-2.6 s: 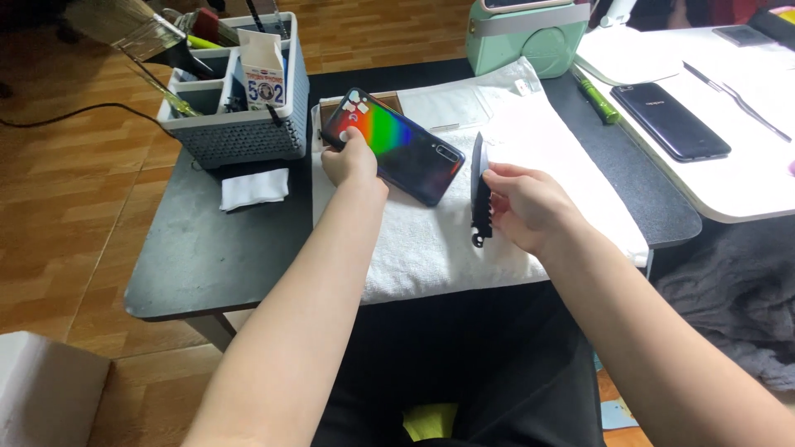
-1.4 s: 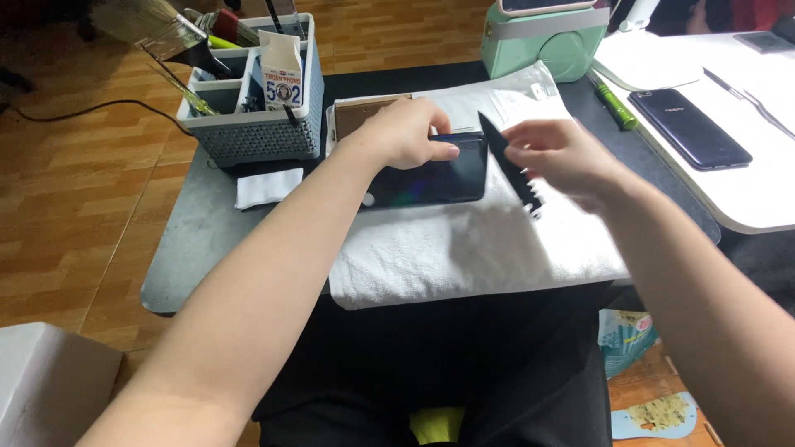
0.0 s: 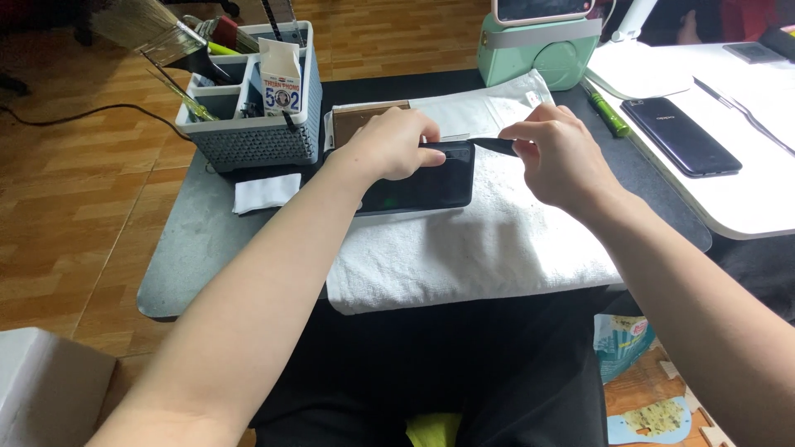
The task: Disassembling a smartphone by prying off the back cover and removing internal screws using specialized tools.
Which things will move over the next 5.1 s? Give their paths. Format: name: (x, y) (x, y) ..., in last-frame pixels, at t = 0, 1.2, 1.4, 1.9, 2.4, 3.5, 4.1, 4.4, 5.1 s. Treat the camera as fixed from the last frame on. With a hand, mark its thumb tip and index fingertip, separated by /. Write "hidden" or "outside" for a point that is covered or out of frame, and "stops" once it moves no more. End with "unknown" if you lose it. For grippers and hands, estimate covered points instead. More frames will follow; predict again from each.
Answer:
black knife blade: (507, 148) (490, 144) (488, 144) (490, 142) (489, 140) (492, 153) (492, 156) (493, 157) (491, 188)
left hand: (441, 152)/(438, 154) (435, 136)/(430, 143) (436, 134)/(433, 143) (436, 132)/(432, 140) (437, 131)/(431, 139) (424, 128)/(417, 139) (411, 128)/(408, 140) (408, 127)/(407, 140) (412, 119)/(412, 138)
right hand: (519, 144)/(502, 139) (506, 145)/(492, 131) (503, 146)/(491, 133) (506, 144)/(493, 131) (506, 142)/(492, 126) (508, 156)/(491, 142) (510, 158)/(497, 146) (509, 160)/(495, 145) (498, 178)/(495, 161)

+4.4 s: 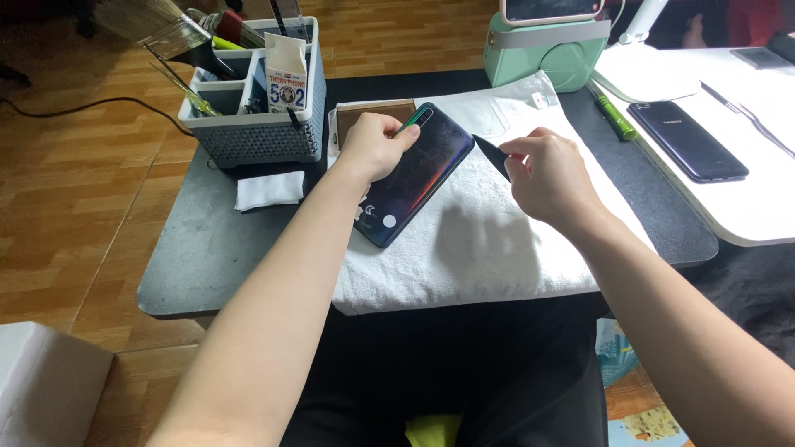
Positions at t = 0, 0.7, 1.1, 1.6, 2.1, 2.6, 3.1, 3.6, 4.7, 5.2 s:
black smartphone body: (410, 175) (418, 167) (445, 196) (435, 197) stops
iridescent black phone back cover: (410, 175) (418, 167) (445, 196) (435, 197) stops
black knife blade: (499, 159) (498, 191) (545, 169) (461, 155) (222, 115) (199, 52) (201, 57) hidden hidden hidden
left hand: (415, 127)/(413, 140) (418, 119)/(417, 138) (470, 171)/(462, 159) (447, 131)/(435, 161) (183, 128)/(185, 115) (163, 23)/(153, 10) (181, 27)/(175, 23) (236, 69)/(223, 60) (359, 193)/(365, 169) (365, 189)/(366, 162)
right hand: (516, 162)/(502, 147) (505, 181)/(502, 163) (557, 161)/(560, 151) (470, 145)/(480, 142) (375, 156)/(382, 158) (381, 178)/(391, 183) (368, 183)/(382, 185) (368, 186)/(377, 188) (366, 177)/(378, 180) (373, 165)/(379, 176)

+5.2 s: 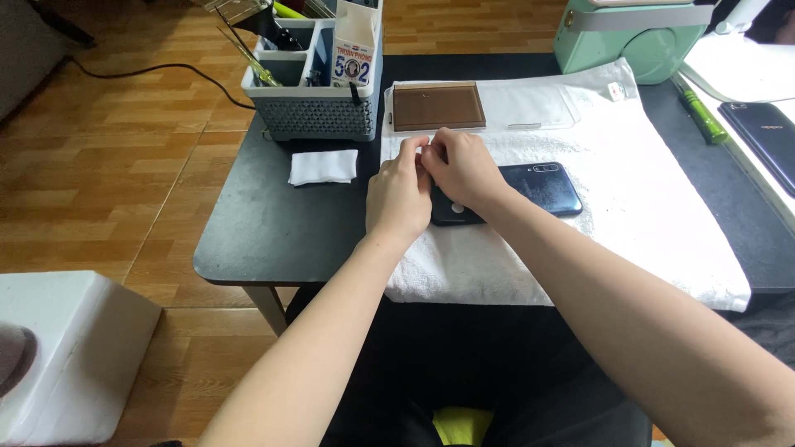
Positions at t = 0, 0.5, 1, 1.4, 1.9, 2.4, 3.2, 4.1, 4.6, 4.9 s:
iridescent black phone back cover: (504, 192) (503, 192) (505, 189) (509, 186) (499, 187) (490, 188) (534, 150) (445, 132) (330, 203) (334, 195)
small folded white cloth: (323, 166) (323, 166) (323, 166) (323, 166) (323, 166) (323, 166) (323, 166) (324, 168) (279, 131) (399, 161)
left hand: (423, 175)/(426, 146) (426, 171)/(426, 153) (426, 180)/(433, 171) (431, 184)/(435, 170) (433, 182)/(436, 170) (438, 180)/(437, 170) (444, 174)/(441, 175) (334, 190)/(337, 174) (257, 121)/(259, 122) (387, 167)/(387, 165)
right hand: (431, 150)/(436, 162) (430, 143)/(438, 161) (428, 134)/(437, 165) (427, 131)/(437, 161) (434, 121)/(441, 157) (437, 112)/(446, 148) (483, 50)/(484, 84) (549, 18)/(468, 89) (351, 175)/(359, 211) (375, 137)/(381, 140)

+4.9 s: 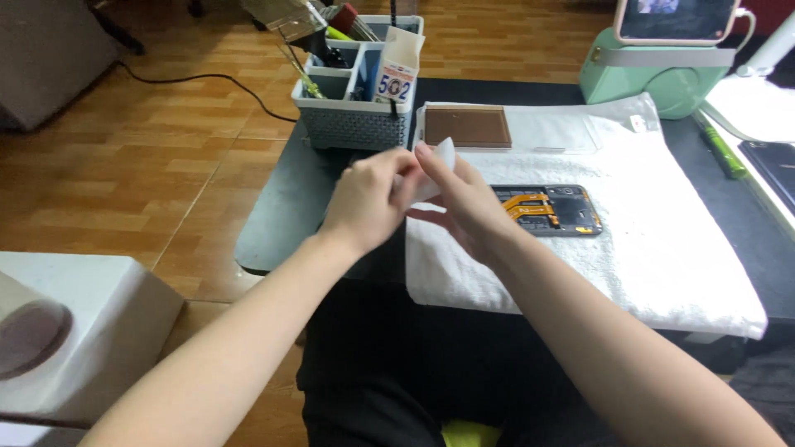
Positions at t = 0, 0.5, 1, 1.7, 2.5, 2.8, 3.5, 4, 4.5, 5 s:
iridescent black phone back cover: (372, 195) (375, 186) (384, 189) (381, 193) (261, 180) (348, 176) (378, 191) stops
small folded white cloth: (434, 169) (711, 134) (696, 159) (689, 148) (700, 150) stops
left hand: (420, 174)/(420, 173) (386, 207)/(377, 180) (404, 217)/(392, 186) (403, 212)/(389, 185) (227, 164)/(259, 167) (357, 185)/(344, 166) (403, 207)/(401, 197) (405, 209)/(402, 198) (410, 199)/(410, 192) (493, 144)/(477, 140)
right hand: (413, 145)/(414, 151) (705, 137)/(708, 124) (725, 172)/(681, 159) (692, 162)/(676, 161) (426, 224)/(426, 193) (404, 251)/(401, 203) (510, 219)/(498, 206) (531, 176)/(518, 161) (551, 154)/(552, 146) (547, 157)/(549, 151)

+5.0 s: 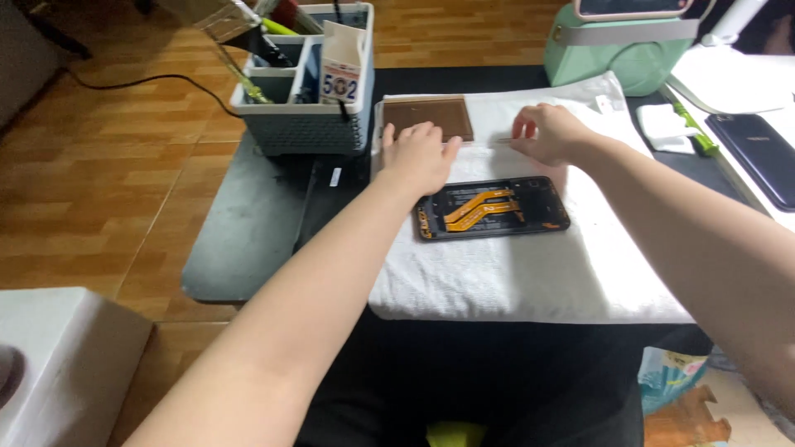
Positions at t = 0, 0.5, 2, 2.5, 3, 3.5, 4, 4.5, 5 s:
small metal screwdriver bit: (509, 140) (510, 139) (533, 173) (512, 177) (506, 176) (509, 179) stops
left hand: (454, 138)/(439, 133) (447, 142)/(435, 131) (483, 212)/(457, 164) (491, 195)/(484, 178) (493, 193)/(484, 178) (720, 340)/(669, 289) (709, 403)/(656, 377) (708, 390)/(657, 370) (695, 394)/(638, 371)
right hand: (513, 145)/(515, 138) (515, 144)/(518, 137) (533, 154)/(537, 153) (512, 160)/(511, 162) (502, 156)/(514, 159) (500, 156)/(517, 169) (510, 158)/(515, 167) (505, 153)/(523, 174) (501, 153)/(513, 169)

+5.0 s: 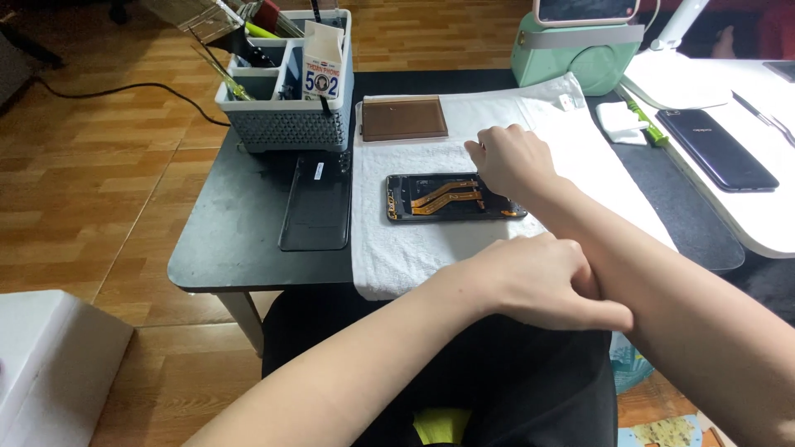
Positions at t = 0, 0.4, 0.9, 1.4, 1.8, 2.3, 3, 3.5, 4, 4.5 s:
left hand: (641, 325)/(600, 323) (632, 323)/(595, 322) (647, 341)/(601, 337) (661, 343)/(557, 327) (545, 220)/(516, 227) (454, 175)/(451, 165) (445, 174)/(447, 173) (446, 177)/(447, 173) (440, 176)/(447, 175) (437, 176)/(445, 174)
right hand: (476, 144)/(488, 160) (476, 142)/(488, 157) (475, 145)/(485, 158) (474, 140)/(493, 165) (472, 142)/(490, 162) (474, 144)/(485, 161) (471, 141)/(495, 161) (483, 160)/(478, 149) (466, 155)/(472, 157) (478, 153)/(463, 143)

